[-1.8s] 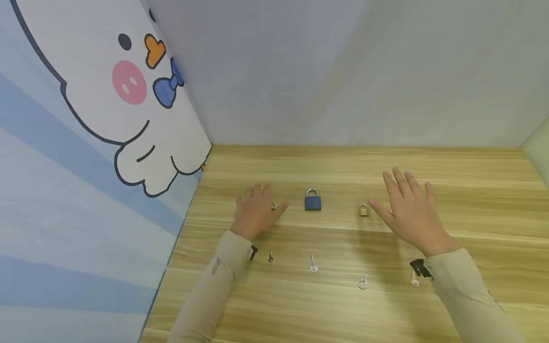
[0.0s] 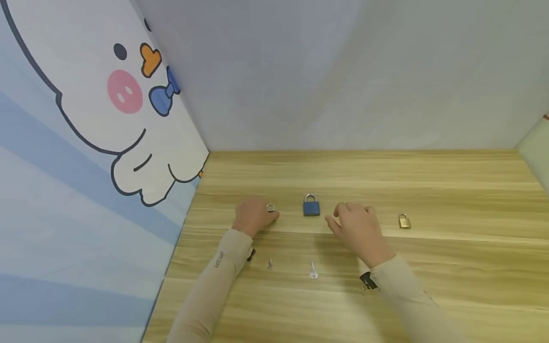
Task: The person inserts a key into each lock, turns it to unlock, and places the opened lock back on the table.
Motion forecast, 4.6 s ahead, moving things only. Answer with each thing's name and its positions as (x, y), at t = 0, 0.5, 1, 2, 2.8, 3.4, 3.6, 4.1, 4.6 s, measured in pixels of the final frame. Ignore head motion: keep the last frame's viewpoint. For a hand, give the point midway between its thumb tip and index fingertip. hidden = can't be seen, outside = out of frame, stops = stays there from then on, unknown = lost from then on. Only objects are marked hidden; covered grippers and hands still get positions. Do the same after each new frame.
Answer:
small silver key: (270, 264) (270, 264) hidden hidden (273, 246) (276, 227) (276, 226) hidden hidden
right hand: (326, 216) (284, 240) (271, 258) (271, 260) (272, 243) (273, 227) (275, 225) (276, 220) (277, 218)

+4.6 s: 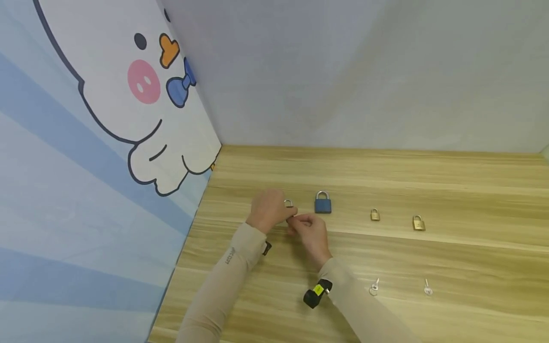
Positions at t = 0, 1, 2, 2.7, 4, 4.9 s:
right hand: (287, 216) (281, 216) (281, 214) (298, 213) (303, 221) (306, 220)

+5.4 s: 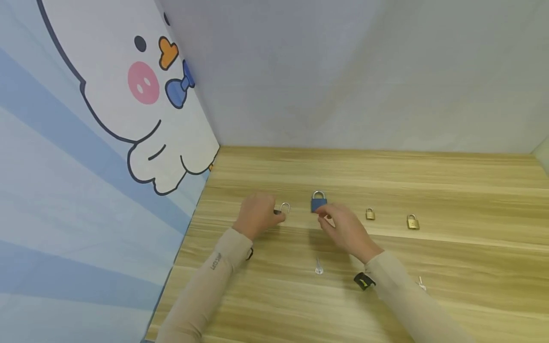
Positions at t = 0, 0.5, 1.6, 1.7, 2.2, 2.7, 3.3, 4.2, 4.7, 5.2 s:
black padlock: (280, 211) (276, 213) (280, 213) (281, 213) hidden hidden (270, 221) stops
left hand: (272, 213) (272, 214) (273, 215) (275, 213) (293, 206) (310, 209) (318, 206) (315, 204) (315, 207) (319, 207)
right hand: (312, 214) (325, 211) (332, 213) (334, 213) (343, 218) (347, 223) (345, 226) (327, 244) (315, 266) (315, 268)

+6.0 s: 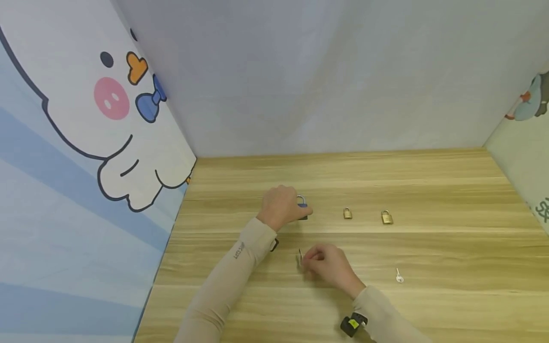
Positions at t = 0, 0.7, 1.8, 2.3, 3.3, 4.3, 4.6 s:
large silver key: (300, 258) (300, 238) (300, 227) stops
right hand: (299, 256) (298, 237) (298, 225) (298, 221) (291, 222) stops

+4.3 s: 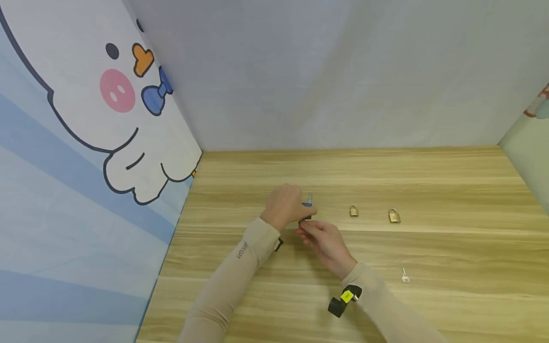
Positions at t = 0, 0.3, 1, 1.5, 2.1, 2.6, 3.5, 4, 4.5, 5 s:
blue padlock: (307, 205) (303, 205) (304, 213) (312, 209) (316, 206) (311, 214) (321, 217) stops
left hand: (299, 207) (298, 207) (299, 212) (298, 212) (298, 213) (297, 217) (312, 213) (340, 211) (349, 209) (348, 209)
right hand: (295, 222) (296, 224) (311, 226) (328, 223) (330, 227) (332, 232) (346, 238) (357, 244) (364, 245) (366, 247)

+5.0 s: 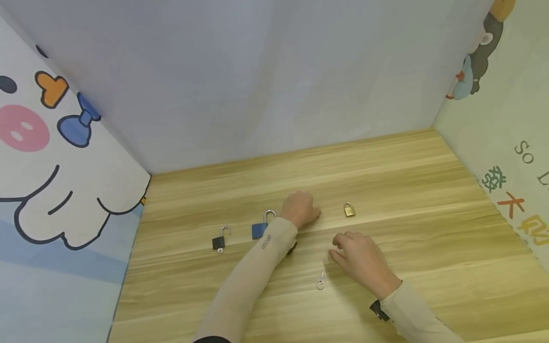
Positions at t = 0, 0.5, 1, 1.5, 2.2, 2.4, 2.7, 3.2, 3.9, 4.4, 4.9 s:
silver key with ring: (320, 282) (320, 282) (320, 282) (321, 277) (319, 275) (317, 275) (315, 271) (309, 254) (303, 231) stops
left hand: (307, 208) (307, 208) (306, 210) (304, 211) (301, 212) (300, 212) (300, 211) (299, 212) stops
right hand: (326, 244) (324, 247) (322, 265) (316, 278) (315, 275) (313, 273) (312, 267) (307, 250) (300, 232) (299, 229) (297, 225)

